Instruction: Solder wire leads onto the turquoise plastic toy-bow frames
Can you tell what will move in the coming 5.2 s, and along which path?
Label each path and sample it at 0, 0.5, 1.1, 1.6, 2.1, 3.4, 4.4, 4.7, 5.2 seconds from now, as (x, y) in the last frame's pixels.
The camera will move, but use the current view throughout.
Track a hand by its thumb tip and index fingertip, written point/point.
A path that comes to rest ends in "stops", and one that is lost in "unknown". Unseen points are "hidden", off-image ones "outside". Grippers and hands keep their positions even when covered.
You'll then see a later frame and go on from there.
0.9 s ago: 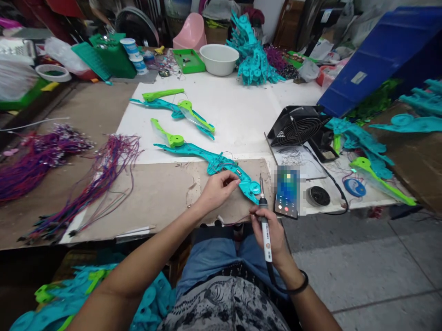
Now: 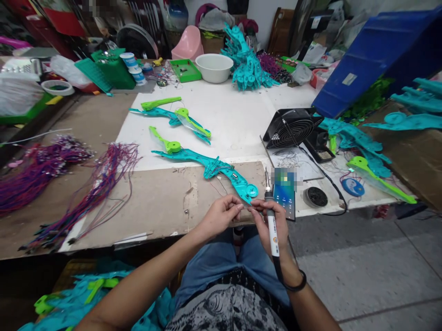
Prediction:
white-handled soldering iron: (271, 223) (271, 218) (269, 214) (275, 205) (276, 205) (272, 199) (279, 202) stops
thin red wire lead: (246, 205) (248, 205) (247, 202) (250, 196) (250, 194) (250, 191) (254, 192) stops
left hand: (247, 205)/(242, 210) (248, 204)/(244, 209) (251, 203)/(244, 209) (250, 198)/(245, 194) (242, 193)/(248, 195) (250, 194)/(250, 198) (253, 189)/(249, 192) (252, 190)/(253, 193) (254, 191)/(253, 194)
right hand: (253, 211)/(262, 205) (254, 207)/(262, 201) (252, 205)/(259, 197) (256, 198)/(263, 191) (256, 195)/(263, 188) (254, 191)/(264, 184) (260, 194)/(268, 187) stops

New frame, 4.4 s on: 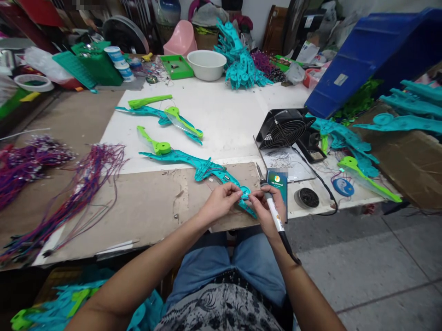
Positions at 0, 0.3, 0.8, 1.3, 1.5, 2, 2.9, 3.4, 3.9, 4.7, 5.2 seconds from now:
white-handled soldering iron: (271, 205) (270, 205) (270, 207) (269, 206) (270, 206) (269, 206) (266, 203) (265, 202) (292, 221) (270, 206) (267, 207)
thin red wire lead: (246, 195) (248, 194) (248, 195) (246, 195) (247, 196) (246, 196) (244, 194) (243, 192) (233, 189) (226, 179) (227, 179)
left hand: (244, 192)/(241, 196) (244, 194)/(245, 196) (246, 195)/(245, 198) (243, 195)/(243, 198) (244, 196)/(244, 199) (242, 197)/(243, 199) (241, 195)/(243, 197) (239, 193)/(242, 196) (232, 188)/(234, 191) (225, 175)/(226, 178) (225, 177)/(226, 181)
right hand: (251, 197)/(260, 190) (252, 196)/(261, 190) (252, 197)/(261, 191) (251, 198)/(259, 191) (251, 197)/(260, 190) (251, 197)/(261, 190) (248, 195)/(258, 188) (247, 193)/(255, 187) (275, 203)/(271, 198) (255, 192)/(251, 187) (252, 193)/(248, 189)

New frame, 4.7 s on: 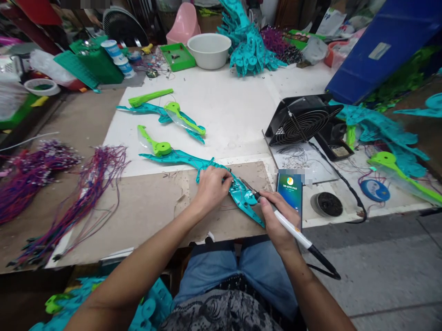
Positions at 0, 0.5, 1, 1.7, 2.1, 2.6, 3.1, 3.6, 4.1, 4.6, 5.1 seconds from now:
white-handled soldering iron: (282, 219) (278, 219) (304, 224) (351, 198) (356, 207) (290, 225) (280, 225) (274, 227) (274, 229) (279, 229) (285, 224)
left hand: (229, 178)/(231, 181) (230, 179)/(231, 184) (229, 179)/(231, 184) (231, 179)/(231, 183) (231, 180)/(231, 184) (227, 184)/(228, 189) stops
right hand: (263, 200)/(259, 194) (261, 200)/(256, 195) (287, 200)/(284, 193) (333, 179)/(329, 177) (332, 184)/(328, 181) (269, 207)/(265, 202) (260, 208)/(255, 203) (257, 212)/(253, 206) (257, 213)/(252, 206) (262, 212)/(258, 205) (267, 209)/(264, 197)

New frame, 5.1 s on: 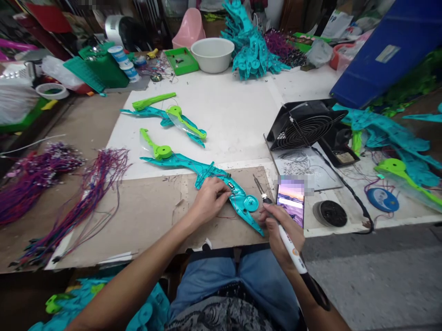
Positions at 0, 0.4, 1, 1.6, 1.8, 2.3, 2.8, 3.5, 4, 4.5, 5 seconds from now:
white-handled soldering iron: (284, 234) (262, 218) (263, 219) (259, 227) (257, 233) (252, 240) (250, 245) (254, 246) (262, 256) (262, 243) (274, 243)
thin red wire lead: (231, 193) (236, 203) (236, 207) (236, 214) (235, 216) (232, 221) (230, 226) (228, 227) (233, 232) (237, 225) (246, 226)
left hand: (229, 191)/(229, 196) (232, 200)/(233, 205) (233, 205)/(233, 209) (232, 211)/(235, 214) (231, 214)/(233, 218) (225, 218)/(226, 223) (223, 224)/(227, 228) (221, 225)/(223, 228) (225, 233)/(228, 234) (233, 225)/(233, 230) (244, 227)/(245, 230)
right hand: (266, 217)/(263, 205) (245, 206)/(245, 193) (243, 208)/(245, 195) (244, 213)/(242, 201) (244, 218)/(238, 206) (242, 223)/(233, 213) (240, 229)/(231, 221) (242, 229)/(235, 220) (245, 237)/(241, 226) (245, 227)/(241, 218) (253, 227)/(250, 217)

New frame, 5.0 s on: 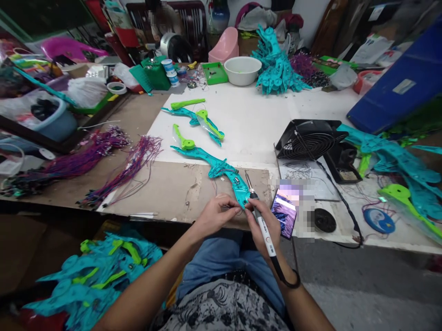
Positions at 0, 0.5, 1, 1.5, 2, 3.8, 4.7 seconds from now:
white-handled soldering iron: (262, 223) (252, 240) (246, 242) (239, 230) (247, 207) (219, 193) (218, 133)
turquoise toy-bow frame: (218, 165) (218, 165) (218, 165) (218, 165) (217, 166) (197, 156) (203, 157)
thin red wire lead: (242, 209) (238, 214) (233, 214) (231, 210) (201, 192) stops
left hand: (241, 209)/(241, 212) (231, 222)/(231, 226) (226, 223)/(229, 220) (222, 216)/(224, 216) (190, 204)/(192, 200) (179, 137)/(170, 130) (192, 154)/(195, 145)
right hand: (248, 211)/(246, 201) (239, 224)/(238, 215) (234, 224)/(232, 215) (230, 217)/(227, 208) (243, 197)/(241, 188) (214, 187)/(214, 177) (210, 133)/(215, 130)

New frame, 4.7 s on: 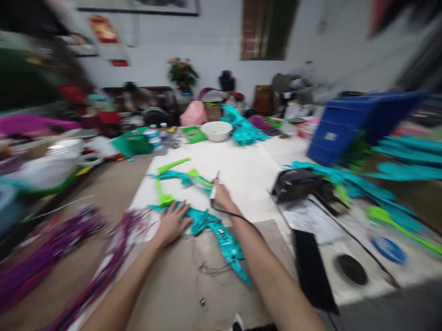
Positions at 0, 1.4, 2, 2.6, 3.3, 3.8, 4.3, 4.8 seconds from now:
white-handled soldering iron: (214, 189) (283, 278) (272, 295) (286, 330) (276, 320) (281, 299) stops
turquoise toy-bow frame: (200, 219) (206, 180) stops
turquoise toy-bow frame: (188, 179) (210, 223) (213, 239) (218, 245) (218, 245) (219, 238) stops
green bow limb with clear blade: (202, 181) (245, 240) (241, 259) (235, 304) (198, 305) (202, 311) stops
right hand: (207, 192)/(210, 187) (263, 274)/(268, 259) (258, 290)/(259, 275) (272, 314)/(268, 312) (260, 299)/(259, 297) (266, 287)/(264, 275) stops

